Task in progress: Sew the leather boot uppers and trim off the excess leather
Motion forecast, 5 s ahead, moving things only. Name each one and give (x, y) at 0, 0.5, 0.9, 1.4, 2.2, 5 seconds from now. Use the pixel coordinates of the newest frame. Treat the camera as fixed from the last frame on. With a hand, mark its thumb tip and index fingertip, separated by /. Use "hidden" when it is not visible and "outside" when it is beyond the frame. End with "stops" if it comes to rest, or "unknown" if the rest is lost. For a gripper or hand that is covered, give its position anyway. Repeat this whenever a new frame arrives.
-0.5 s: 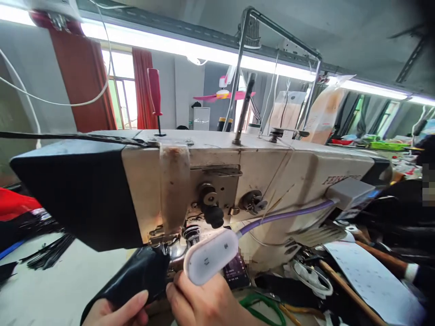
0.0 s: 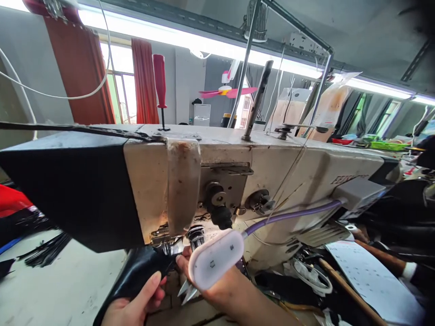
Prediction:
black leather boot upper: (139, 273) (134, 270) (138, 272) (123, 282) (129, 269) (139, 266)
teal-handled thread snips: (190, 288) (192, 305) (220, 300) stops
right hand: (185, 261)/(184, 266) (190, 285)/(178, 282) outside/(176, 294) (156, 298)/(157, 309) (161, 281)/(163, 289) (169, 299)/(177, 312)

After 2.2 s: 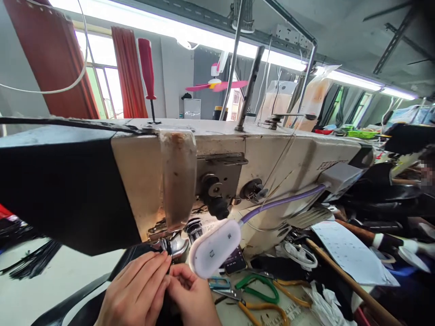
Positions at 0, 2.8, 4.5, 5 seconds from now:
black leather boot upper: (126, 269) (137, 264) (136, 286) (135, 278)
right hand: (160, 276)/(163, 283) (170, 292)/(179, 303) (172, 283)/(168, 288) (160, 285)/(156, 279)

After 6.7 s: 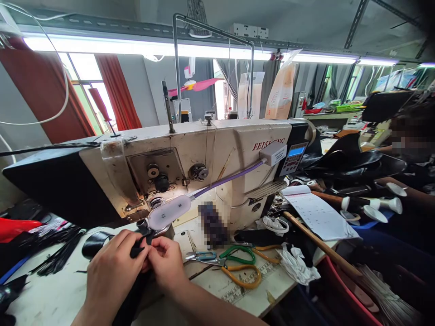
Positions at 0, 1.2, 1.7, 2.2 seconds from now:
black leather boot upper: (129, 249) (119, 249) (119, 247) (120, 245)
left hand: (140, 239)/(141, 240) (134, 261)/(146, 249) (136, 258)/(150, 244) (142, 246)/(150, 235)
right hand: (142, 243)/(146, 248) (144, 242)/(155, 255) (148, 240)/(159, 250) (162, 238)/(161, 244)

